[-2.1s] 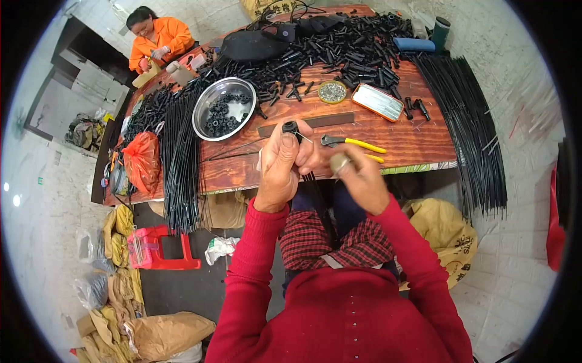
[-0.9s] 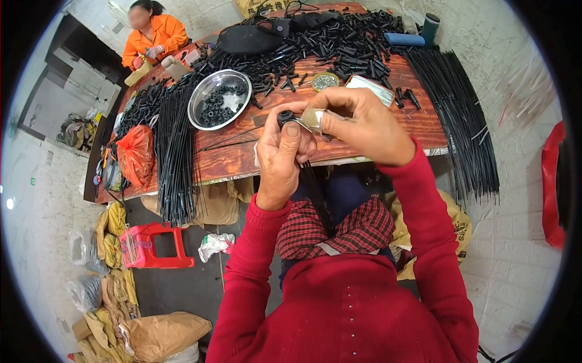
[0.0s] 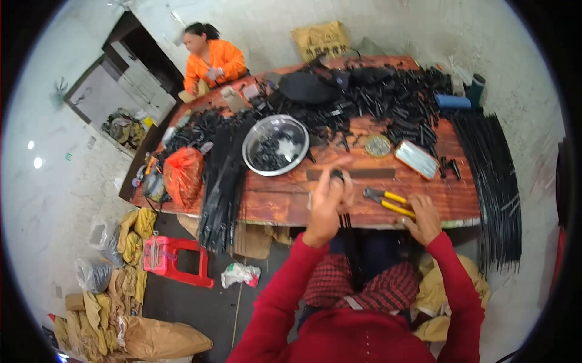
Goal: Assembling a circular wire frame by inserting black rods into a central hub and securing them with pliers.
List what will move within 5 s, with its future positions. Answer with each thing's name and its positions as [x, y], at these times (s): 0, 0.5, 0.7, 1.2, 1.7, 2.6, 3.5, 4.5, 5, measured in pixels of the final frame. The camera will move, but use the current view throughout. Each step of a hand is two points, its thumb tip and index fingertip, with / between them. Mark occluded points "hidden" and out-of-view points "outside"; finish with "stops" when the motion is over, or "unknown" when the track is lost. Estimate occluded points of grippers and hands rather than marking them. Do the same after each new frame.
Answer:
black rod assembly with hub: [343, 211] [348, 219] [351, 223] [351, 230] [352, 232] [360, 239] [357, 238] [360, 245] [363, 243]
yellow-handled pliers: [387, 200] [394, 196] [413, 197] [389, 199] [395, 197] [411, 233] [413, 228] [401, 253] [408, 246]
left hand: [339, 178]/[348, 160] [340, 181]/[358, 170] [347, 183]/[363, 162] [352, 192]/[361, 169] [356, 193]/[365, 169] [360, 205]/[373, 181] [358, 204]/[375, 182] [355, 210]/[385, 192] [359, 205]/[388, 186]
right hand: [405, 216]/[409, 205] [417, 203]/[408, 210] [415, 212]/[408, 225] [427, 206]/[408, 187] [428, 188]/[423, 173] [407, 230]/[411, 255] [426, 216]/[423, 242] [424, 241]/[402, 269] [421, 251]/[403, 242]

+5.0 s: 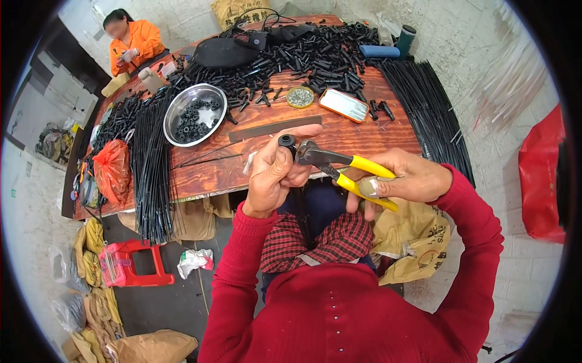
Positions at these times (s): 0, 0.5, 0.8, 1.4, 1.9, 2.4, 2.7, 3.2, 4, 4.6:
black rod assembly with hub: [296, 191] [294, 190] [292, 191] [288, 193] [272, 180] [264, 161] [261, 151] [260, 149] [280, 186] [282, 191]
yellow-handled pliers: [344, 171] [341, 165] [337, 168] [321, 175] [317, 161] [298, 95] [294, 100] [306, 82] [308, 100] [309, 101]
left hand: [282, 147]/[314, 127] [280, 149]/[311, 130] [275, 150]/[306, 129] [263, 151]/[297, 132] [225, 141]/[254, 119] [225, 132]/[249, 117] [226, 124]/[249, 113] [230, 120]/[253, 111] [279, 142]/[284, 128] [284, 139]/[283, 132]
right hand: [365, 187]/[343, 183] [366, 178]/[350, 185] [354, 179]/[346, 191] [340, 177]/[329, 204] [319, 186]/[314, 183] [312, 98]/[312, 96] [310, 100]/[310, 97] [305, 95]/[309, 98] [293, 133]/[290, 138] [290, 132]/[293, 136]

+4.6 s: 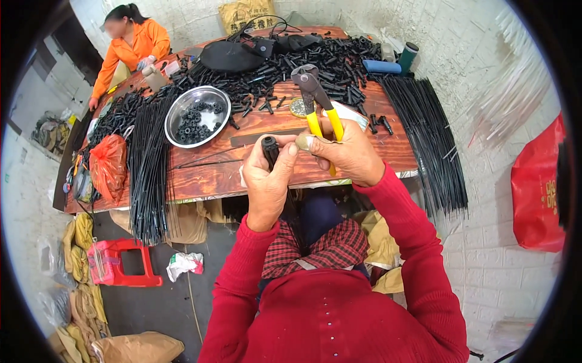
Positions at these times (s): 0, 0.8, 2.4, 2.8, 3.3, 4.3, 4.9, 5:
black rod assembly with hub: [287, 198] [293, 193] [297, 191] [295, 189] [295, 189] [299, 188] [286, 176] [286, 176]
yellow-handled pliers: [320, 112] [313, 157] [338, 122] [336, 120] [340, 156] [345, 152] [323, 137] [324, 136]
left hand: [292, 147]/[291, 140] [290, 149]/[290, 148] [292, 147]/[297, 124] [284, 143]/[299, 120] [287, 144]/[306, 130] [294, 143]/[310, 132] [268, 127]/[289, 113] [265, 128]/[288, 114]
right hand: [301, 140]/[301, 145] [310, 156]/[309, 139] [308, 141]/[302, 137] [333, 135]/[317, 139] [350, 169]/[347, 173] [344, 159]/[352, 177] [327, 148]/[333, 144] [327, 149]/[334, 146]

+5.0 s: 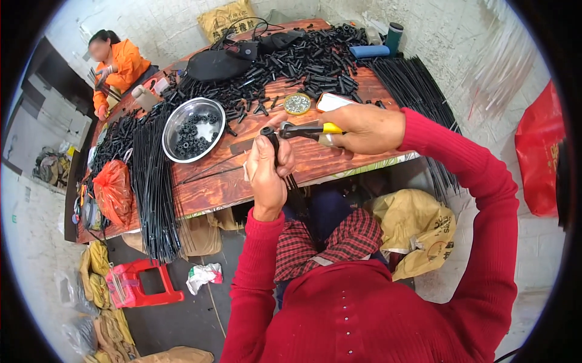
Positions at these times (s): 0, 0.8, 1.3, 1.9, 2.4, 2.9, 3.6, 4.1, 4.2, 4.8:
black rod assembly with hub: [288, 178] [287, 189] [310, 178] [142, 153] [147, 192] [161, 168] hidden hidden hidden hidden
yellow-handled pliers: [321, 132] [323, 132] [338, 153] stops
left hand: [259, 133]/[281, 114] [268, 137]/[284, 122] [323, 225]/[318, 213] [151, 192]/[148, 179] [143, 194]/[136, 191] [163, 171]/[159, 162] [203, 163]/[203, 158] [206, 166]/[206, 161] [208, 167]/[209, 162] [213, 171]/[214, 168]
right hand: [326, 144]/[333, 140] [333, 141]/[325, 131] [345, 160]/[345, 149] [346, 162]/[341, 145] [406, 131]/[408, 125] [414, 126]/[418, 127] [416, 115]/[422, 120] [422, 103]/[426, 112] [422, 101]/[425, 111] [428, 96]/[432, 97]

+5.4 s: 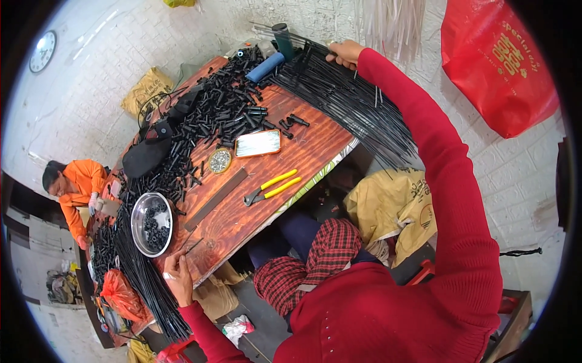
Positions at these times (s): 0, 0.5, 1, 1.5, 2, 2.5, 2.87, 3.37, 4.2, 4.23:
bunch of thin black rods: [329, 50] [312, 41] [293, 84] [275, 232] [274, 240] [277, 242] [276, 243] [276, 241] [274, 232] [275, 230]
left hand: [182, 256]/[182, 252] [191, 257]/[192, 254] [218, 266]/[219, 260] [289, 302]/[294, 289] [268, 238]/[276, 236] [270, 238]/[272, 232] [269, 241]/[271, 233] [269, 239]/[272, 232] [281, 228]/[280, 222] [282, 227]/[280, 222]
right hand: [325, 47]/[330, 60] [309, 32]/[301, 32] [300, 97]/[288, 102] [282, 236]/[281, 243] [282, 240]/[284, 247] [287, 236]/[286, 242] [288, 234]/[287, 239] [285, 235]/[284, 238] [301, 230]/[297, 228] [302, 226]/[299, 224]

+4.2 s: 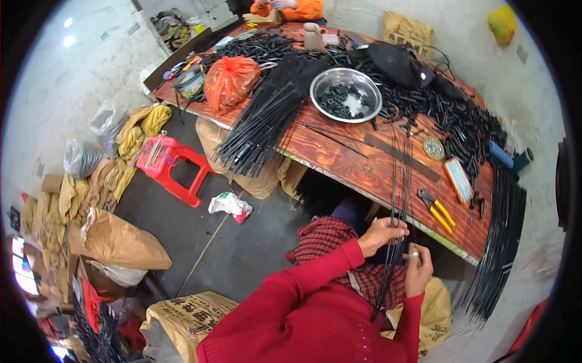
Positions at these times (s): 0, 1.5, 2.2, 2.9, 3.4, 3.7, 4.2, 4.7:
bunch of thin black rods: [397, 225] [396, 230] [396, 239] [392, 231] [387, 225] [393, 227] [393, 225] [391, 230]
single thin black rod: [414, 240] [338, 138] [336, 135] [331, 132] stops
few thin black rods: hidden hidden hidden hidden hidden [484, 251] [482, 253] [503, 263]
left hand: [404, 231]/[405, 228] [402, 231]/[405, 228] [399, 229]/[402, 228] [400, 232]/[404, 227] [394, 230]/[394, 222] [396, 230]/[396, 224] stops
right hand: [415, 251]/[413, 247] [339, 148]/[337, 143] [376, 163]/[374, 155] [392, 256]/[387, 254] [419, 254]/[418, 250] [485, 252]/[487, 250] [492, 244]/[487, 247] [504, 269]/[500, 260]

